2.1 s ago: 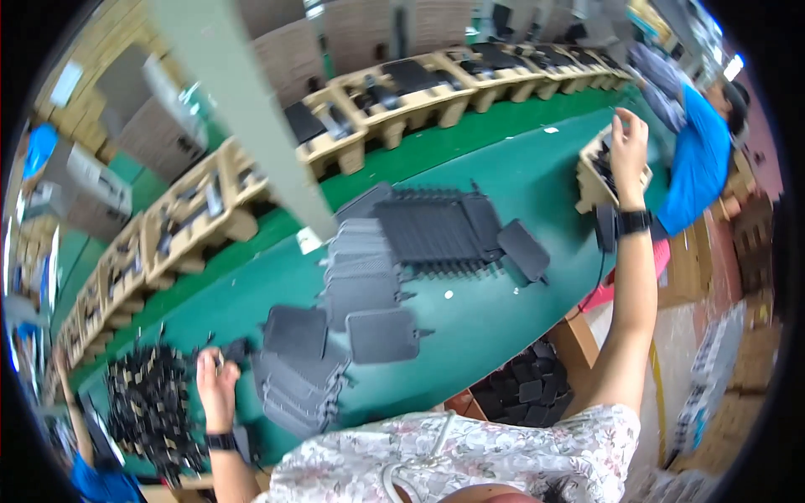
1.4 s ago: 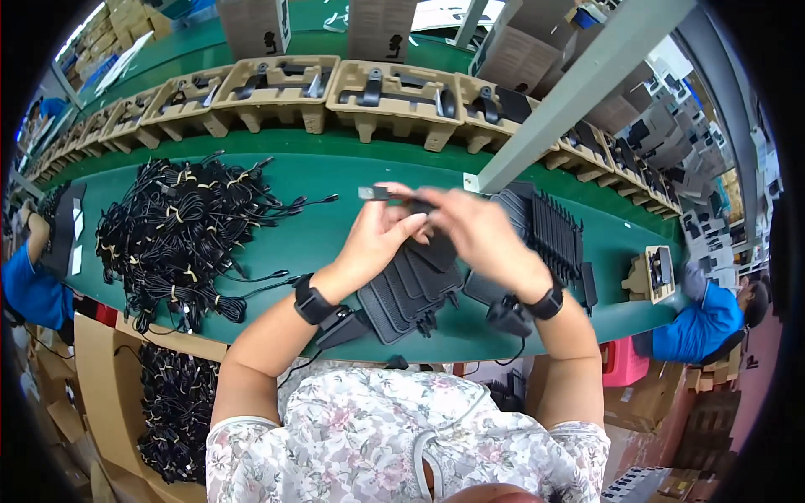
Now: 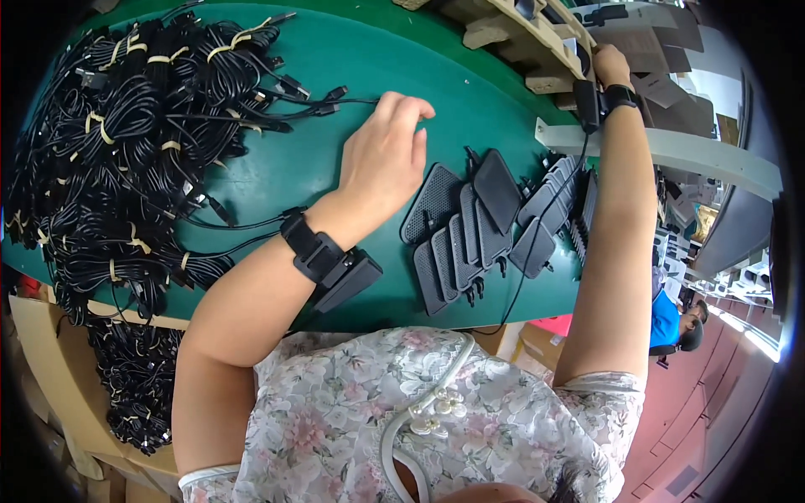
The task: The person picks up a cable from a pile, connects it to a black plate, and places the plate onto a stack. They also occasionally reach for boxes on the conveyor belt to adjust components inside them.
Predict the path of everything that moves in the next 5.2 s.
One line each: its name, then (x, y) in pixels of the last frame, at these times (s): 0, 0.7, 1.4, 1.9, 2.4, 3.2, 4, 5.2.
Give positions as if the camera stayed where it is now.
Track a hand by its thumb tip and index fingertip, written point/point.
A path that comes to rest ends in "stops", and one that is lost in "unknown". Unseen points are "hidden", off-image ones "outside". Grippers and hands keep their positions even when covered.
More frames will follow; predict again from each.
black rounded plate: (497, 189) (496, 195) (554, 84) (611, 46) (585, 41) hidden hidden hidden
coiled black USB cable: hidden hidden hidden hidden hidden (448, 32) (493, 161) (575, 41)
left hand: (419, 135)/(424, 116) (453, 156)/(447, 130) (464, 158)/(457, 140) (463, 170)/(453, 147) (468, 159)/(459, 138) (474, 146)/(471, 126) (495, 177)/(490, 188) (454, 154)/(449, 131)
right hand: (592, 44)/(591, 46) (494, 199)/(514, 154) (610, 64)/(597, 49) (642, 47)/(637, 33) (590, 18)/(597, 14) (445, 14)/(435, 21) (496, 184)/(495, 154) (566, 42)/(570, 51)

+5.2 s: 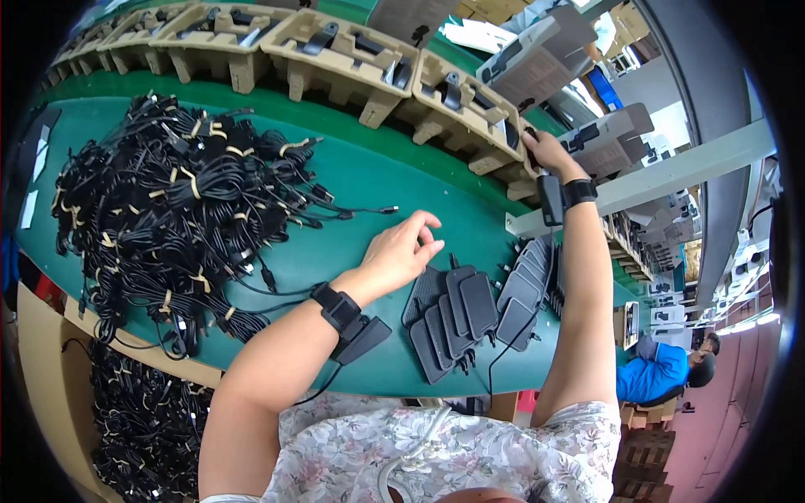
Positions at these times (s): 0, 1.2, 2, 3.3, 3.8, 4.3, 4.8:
black rounded plate: (478, 304) (478, 304) (548, 140) hidden hidden hidden hidden
coiled black USB cable: hidden hidden hidden (276, 135) (435, 158) (431, 224) (466, 243)
left hand: (438, 246)/(434, 228) (428, 239)/(426, 230) (424, 235)/(426, 231) (437, 236)/(446, 230) (430, 200)/(440, 182) (425, 193)/(446, 205) (457, 244)/(451, 239)
right hand: (524, 138)/(529, 145) (501, 237)/(514, 213) (565, 134)/(565, 132) (294, 133)/(307, 121) (453, 163)/(453, 149) (440, 223)/(448, 194) (461, 256)/(452, 228)

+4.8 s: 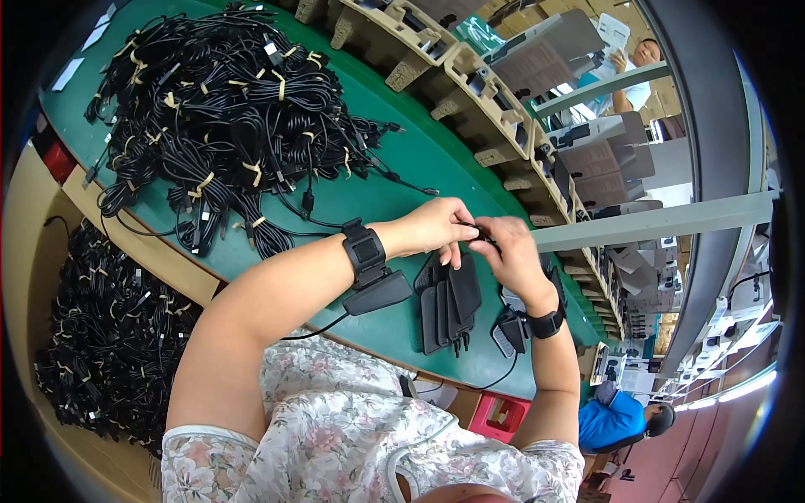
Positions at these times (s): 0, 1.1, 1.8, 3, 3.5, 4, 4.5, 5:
black rounded plate: (518, 280) (518, 280) (518, 280) (564, 137) (533, 131) hidden hidden hidden
coiled black USB cable: hidden hidden hidden hidden hidden (302, 82) (439, 105) (512, 197)
left hand: (478, 232)/(470, 229) (451, 218)/(442, 208) (445, 218)/(443, 207) (447, 227)/(444, 215) (447, 224)/(448, 211) (454, 225)/(456, 212) (465, 227)/(468, 206) (469, 206)/(471, 199)
right hand: (476, 245)/(476, 218) (545, 148)/(547, 152) (553, 167)/(556, 157) (585, 126)/(586, 122) (537, 120)/(540, 115) (329, 72)/(314, 54) (428, 96)/(425, 87) (518, 185)/(503, 172)

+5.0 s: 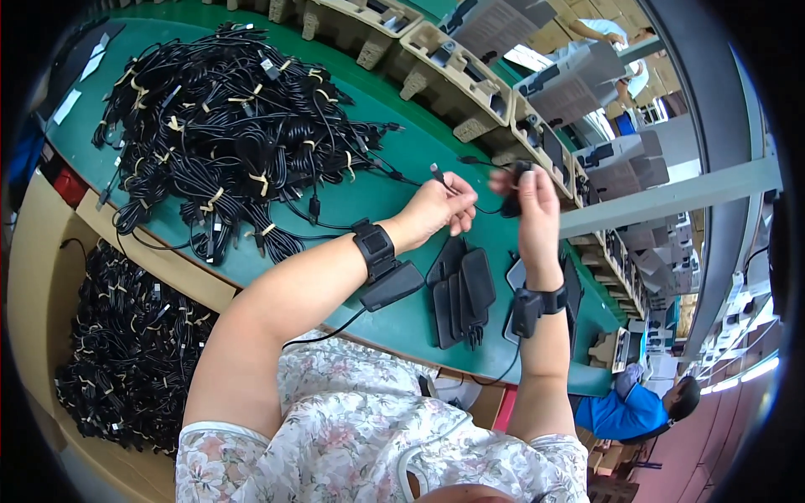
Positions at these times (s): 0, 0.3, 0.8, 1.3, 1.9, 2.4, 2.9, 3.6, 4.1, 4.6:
coiled black USB cable: (516, 186) (467, 193) (560, 121) hidden hidden hidden hidden hidden hidden hidden
black rounded plate: (517, 277) (517, 277) (517, 277) (517, 277) (517, 277) (517, 277) (525, 269) (537, 112) (522, 114) (536, 119)
left hand: (474, 199)/(477, 192) (479, 207)/(483, 190) (458, 210)/(454, 186) (456, 212)/(452, 188) (451, 218)/(453, 194) (449, 215)/(453, 195) (450, 212)/(454, 195) (449, 220)/(457, 205) (451, 223)/(459, 206) (454, 222)/(460, 213)
right hand: (520, 174)/(504, 162) (473, 204)/(472, 189) (558, 120)/(564, 121) (534, 114)/(538, 119) (534, 127)/(537, 128) (546, 198)/(552, 194) (522, 282)/(535, 259) (552, 105)/(553, 103) (533, 117)/(544, 112) (343, 103)/(321, 89)

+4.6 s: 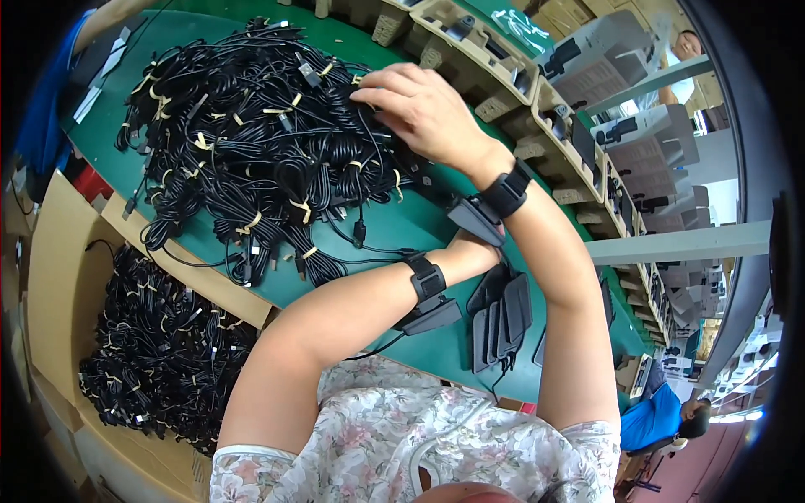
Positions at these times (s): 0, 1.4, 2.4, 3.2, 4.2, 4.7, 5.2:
coiled black USB cable: (365, 116) (587, 161) (505, 265) (603, 139) hidden hidden hidden
left hand: (498, 238)/(504, 228) (520, 239)/(548, 231) (525, 242)/(515, 260) (521, 210)/(499, 194) (511, 228)/(501, 207) (506, 231)/(497, 211) (503, 241)/(503, 224)
right hand: (389, 112)/(366, 97) (596, 188)/(596, 183) (516, 267)/(532, 222) (609, 151)/(615, 136) (589, 139)/(592, 143) (585, 150)/(587, 145) (585, 157)/(586, 151)

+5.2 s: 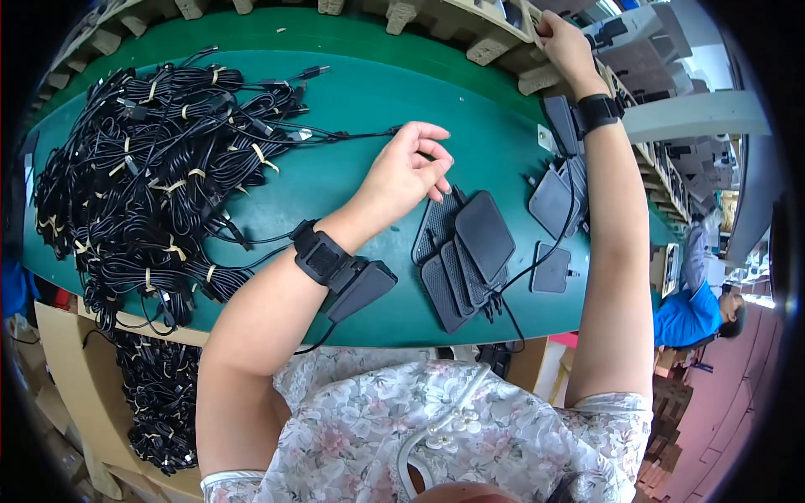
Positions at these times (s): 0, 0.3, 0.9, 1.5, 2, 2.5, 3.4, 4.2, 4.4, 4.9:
black rounded plate: (484, 234) (484, 234) (494, 190) (538, 65) (526, 6) (543, 28) (543, 28) (543, 28) (543, 28) hidden
coiled black USB cable: hidden hidden hidden hidden hidden hidden (444, 45) (420, 185) (453, 156) (520, 5)
left hand: (449, 168)/(446, 144) (456, 181)/(458, 159) (448, 192)/(455, 163) (447, 144)/(446, 141) (456, 160)/(452, 150) (463, 157)/(459, 146) (441, 124)/(443, 99) (461, 159)/(451, 177) (449, 137)/(444, 156) (436, 118)/(429, 122)
right hand: (537, 33)/(536, 25) (551, 55)/(557, 41) (498, 201)/(505, 145) (588, 40)/(574, 28) outside outside (459, 62)/(470, 37) (441, 183)/(428, 148) (461, 171)/(451, 137) (539, 11)/outside

